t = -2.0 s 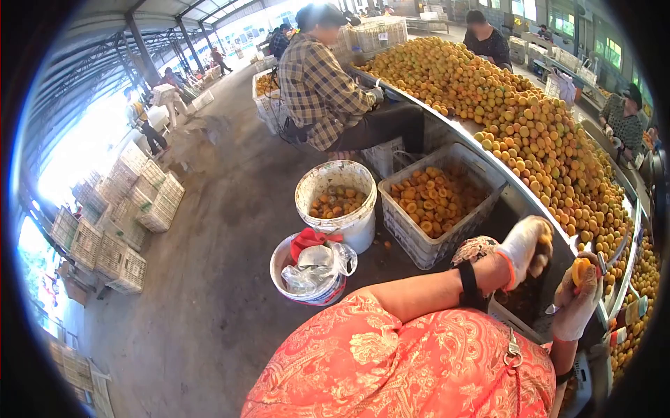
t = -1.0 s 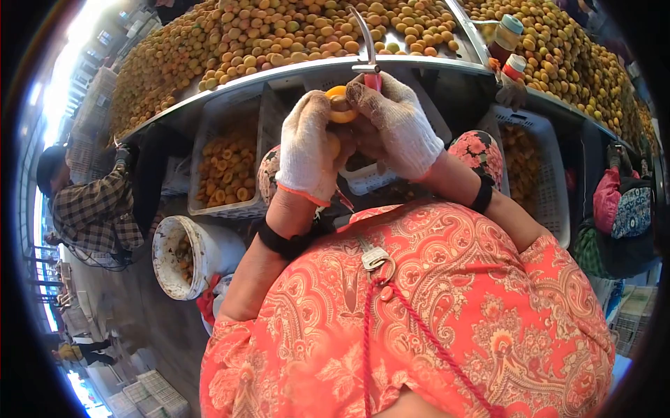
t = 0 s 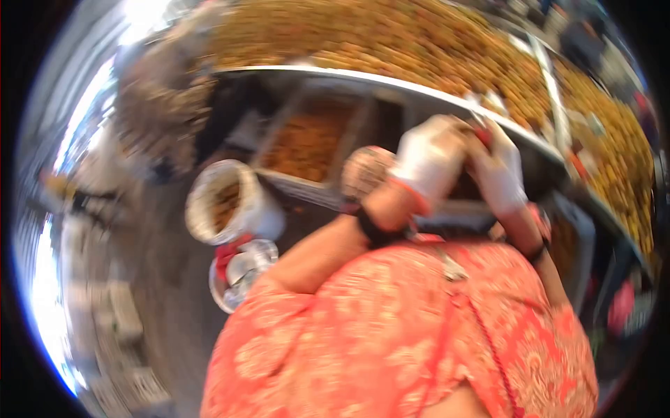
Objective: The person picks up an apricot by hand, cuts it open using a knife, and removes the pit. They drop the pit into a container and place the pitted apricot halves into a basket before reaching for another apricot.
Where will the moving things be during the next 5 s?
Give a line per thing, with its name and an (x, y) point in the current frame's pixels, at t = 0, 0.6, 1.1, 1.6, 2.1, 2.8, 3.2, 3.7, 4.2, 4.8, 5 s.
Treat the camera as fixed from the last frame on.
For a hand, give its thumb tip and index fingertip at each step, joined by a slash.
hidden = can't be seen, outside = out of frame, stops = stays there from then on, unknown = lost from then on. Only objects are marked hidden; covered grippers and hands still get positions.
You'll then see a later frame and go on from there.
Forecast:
red-handled curved knife: (481, 132) (472, 128) (492, 120) (490, 142) (514, 157) (528, 167) (534, 156) (518, 156) (523, 157) (517, 156) (512, 157)
orange apricot: hidden hidden (373, 113) (313, 163) hidden hidden hidden hidden hidden hidden hidden
yellow apricot: hidden hidden hidden hidden hidden hidden (508, 95) (511, 121) (517, 121) (511, 116) (515, 120)
left hand: (459, 137)/(469, 134) (457, 143)/(460, 126) (370, 110)/(375, 106) (308, 139)/(309, 134) (443, 67)/(444, 66) (485, 92)/(488, 92) (510, 100)/(511, 90) (516, 132)/(511, 118) (522, 135)/(521, 112) (510, 124)/(508, 88) (513, 122)/(514, 108)
right hand: (475, 138)/(469, 132) (460, 138)/(455, 135) (477, 126)/(476, 127) (478, 147)/(478, 150) (504, 160)/(507, 158) (523, 169)/(520, 172) (532, 159)/(527, 162) (515, 164)/(514, 172) (515, 161)/(514, 169) (511, 160)/(511, 166) (507, 161)/(508, 166)

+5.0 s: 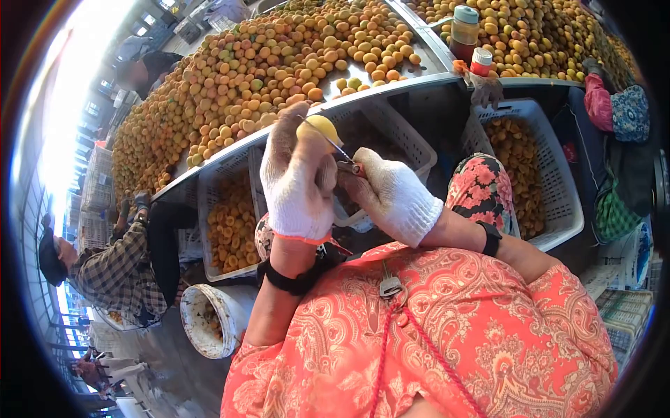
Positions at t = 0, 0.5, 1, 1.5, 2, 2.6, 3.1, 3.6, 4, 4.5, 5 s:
red-handled curved knife: (352, 164) (352, 161) (355, 156) (347, 145) (367, 113) (372, 100) (364, 107) (359, 123) (372, 107) (397, 110) (423, 139)
yellow apricot: (317, 133) (320, 129) (325, 124) (339, 132) (344, 136) (352, 142) (354, 141) (354, 148) (327, 167) (330, 167) (342, 169)
left hand: (314, 141)/(310, 117) (298, 123)/(315, 114) (299, 125)/(326, 123) (315, 125)/(337, 130) (350, 146)/(349, 119) (337, 131)/(357, 131) (361, 144)/(362, 148) (363, 160)/(358, 157) (330, 170)/(334, 140) (345, 181)/(340, 146) (356, 181)/(354, 154)
right hand: (345, 179)/(357, 175) (350, 174)/(360, 167) (354, 165)/(351, 145) (354, 163)/(359, 154) (352, 133)/(360, 129) (354, 119)/(358, 125) (355, 121)/(356, 124) (357, 131)/(354, 148) (356, 128)/(355, 135) (358, 121)/(354, 121) (355, 140)/(356, 151)

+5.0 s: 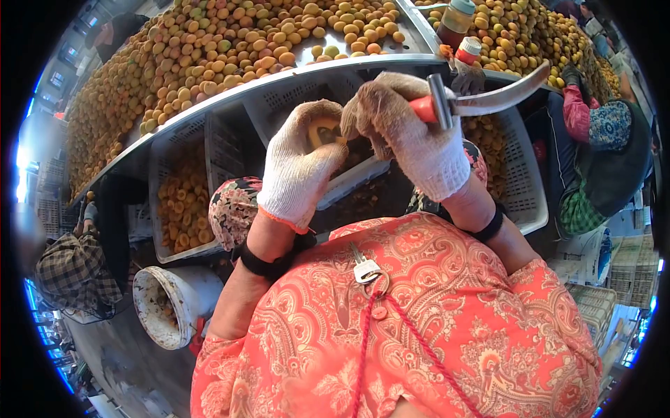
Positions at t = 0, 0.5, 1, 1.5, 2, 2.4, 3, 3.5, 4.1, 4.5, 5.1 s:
red-handled curved knife: (441, 104) (439, 78) (426, 79) (420, 89) (399, 92) (373, 100) (376, 85) (349, 110) (344, 120) (343, 119) (350, 116)
yellow apricot: (326, 133) (324, 134) (325, 120) (334, 129) (170, 183) hidden hidden hidden hidden hidden hidden
reddish-orange apricot: (287, 60) (287, 60) (287, 60) (287, 60) (287, 60) (287, 58) (293, 54) (309, 92) (306, 91) (305, 90) (330, 102)
left hand: (342, 148)/(340, 117) (341, 152)/(341, 118) (344, 132)/(343, 102) (332, 109)/(336, 117) (162, 161)/(152, 157) (279, 58)/(284, 49) (302, 52)/(302, 37) (325, 97)/(321, 66) (319, 93)/(323, 72) (295, 71)/(311, 60) (301, 67)/(332, 78)
right hand: (361, 93)/(355, 109) (375, 70)/(362, 108) (376, 68)/(375, 94) (382, 74)/(372, 89) (369, 102)/(366, 108) (361, 109)/(361, 119) (370, 93)/(369, 102) (341, 121)/(350, 124) (334, 133)/(346, 137) (336, 128)/(348, 128) (341, 125)/(348, 126)

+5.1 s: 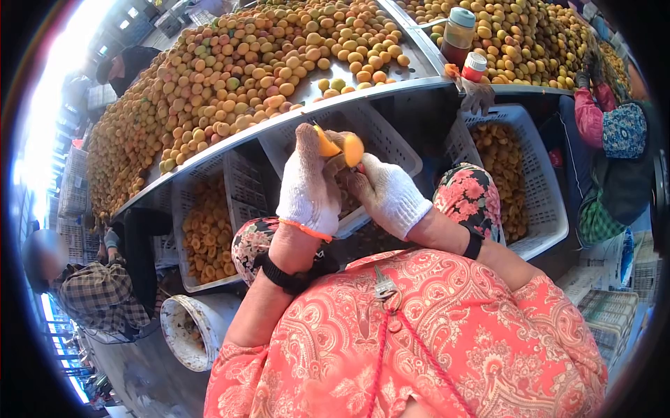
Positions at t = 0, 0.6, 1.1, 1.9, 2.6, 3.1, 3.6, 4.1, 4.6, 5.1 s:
red-handled curved knife: (356, 165) (355, 137) (384, 103) (355, 183) (415, 120) (424, 115) (420, 116) (402, 127) (385, 136) (388, 133)
reddish-orange apricot: (337, 146) (341, 149) (363, 131) hidden hidden hidden hidden hidden hidden hidden
left hand: (299, 128)/(333, 132) (332, 153)/(339, 136) (346, 99)/(355, 115) (348, 182)/(361, 196) (380, 157)/(383, 158) (392, 176)/(393, 176) (391, 178)/(392, 179) (298, 157)/(301, 150) (214, 196)/(213, 193) (300, 87)/(304, 76)
right hand: (346, 177)/(355, 174) (342, 151)/(349, 154) (365, 108)/(357, 107) (353, 189)/(358, 189) (406, 129)/(411, 123) (410, 123)/(412, 125) (408, 123)/(407, 125) (392, 136)/(394, 140) (379, 147)/(384, 143) (383, 145)/(388, 141)

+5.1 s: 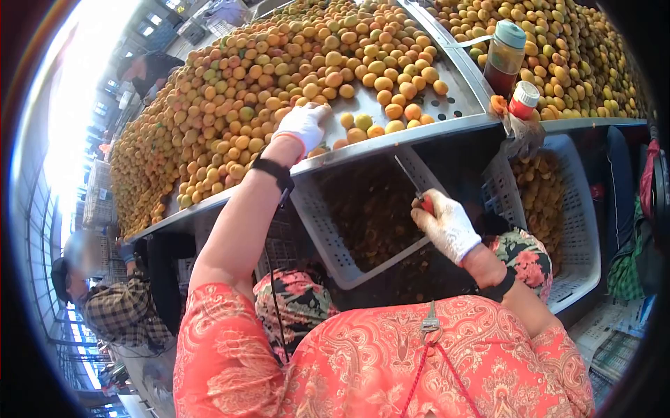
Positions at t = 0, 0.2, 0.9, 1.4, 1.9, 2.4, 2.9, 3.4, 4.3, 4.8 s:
red-handled curved knife: (421, 196) (425, 196) (415, 206) (351, 277) (418, 361) (378, 346) (376, 331) (404, 339) (467, 316) (517, 336)
orange apricot: hidden hidden (342, 224) (242, 402) (348, 376) (314, 351) (334, 354) (353, 327) (458, 330) hidden
left hand: (318, 127)/(323, 111) (319, 115)/(321, 95) (344, 234)/(347, 208) (241, 412)/(238, 382) (339, 403)/(348, 339) (331, 370)/(320, 324) (308, 367)/(357, 327) (333, 346)/(365, 305) (446, 341)/(470, 306) (446, 357)/(465, 289)
right hand: (415, 213)/(421, 204) (419, 211)/(424, 203) (412, 219)/(407, 216) (351, 292)/(339, 281) (408, 380)/(413, 363) (366, 362)/(386, 346) (376, 341)/(378, 318) (392, 354)/(406, 334) (453, 334)/(455, 320) (488, 372)/(504, 328)

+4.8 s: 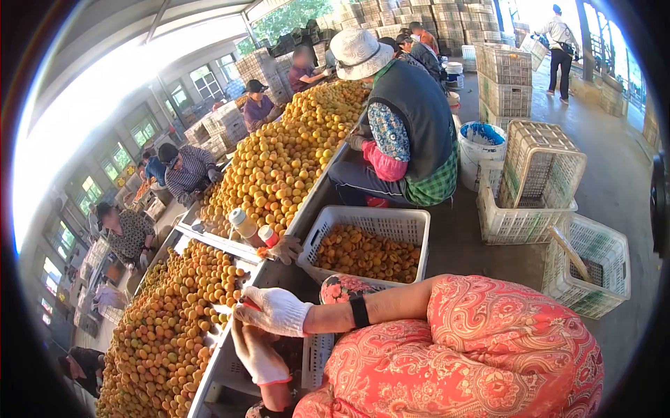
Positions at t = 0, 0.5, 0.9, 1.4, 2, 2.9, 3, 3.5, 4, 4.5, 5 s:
red-handled curved knife: (240, 300) (238, 311) (249, 293) (251, 285) (240, 315) (235, 311) (238, 313) (247, 315) (242, 292) (255, 306) (262, 309)
left hand: (241, 325)/(238, 311) (244, 327)/(257, 329) (251, 313)/(266, 310) (252, 298)/(267, 277) (247, 318)/(259, 319) (234, 344)/(247, 340) (240, 342)/(247, 336) (257, 338)/(244, 326) (247, 347)/(242, 337) (250, 348)/(247, 338) (253, 350)/(245, 339)
right hand: (241, 312)/(250, 305) (238, 319)/(245, 318) (246, 302)/(256, 303) (255, 294)/(263, 289) (246, 327)/(249, 316) (238, 325)/(241, 326) (239, 325)/(241, 327) (247, 324)/(249, 328) (238, 305)/(237, 307) (239, 322)/(238, 325) (243, 319)/(249, 332)

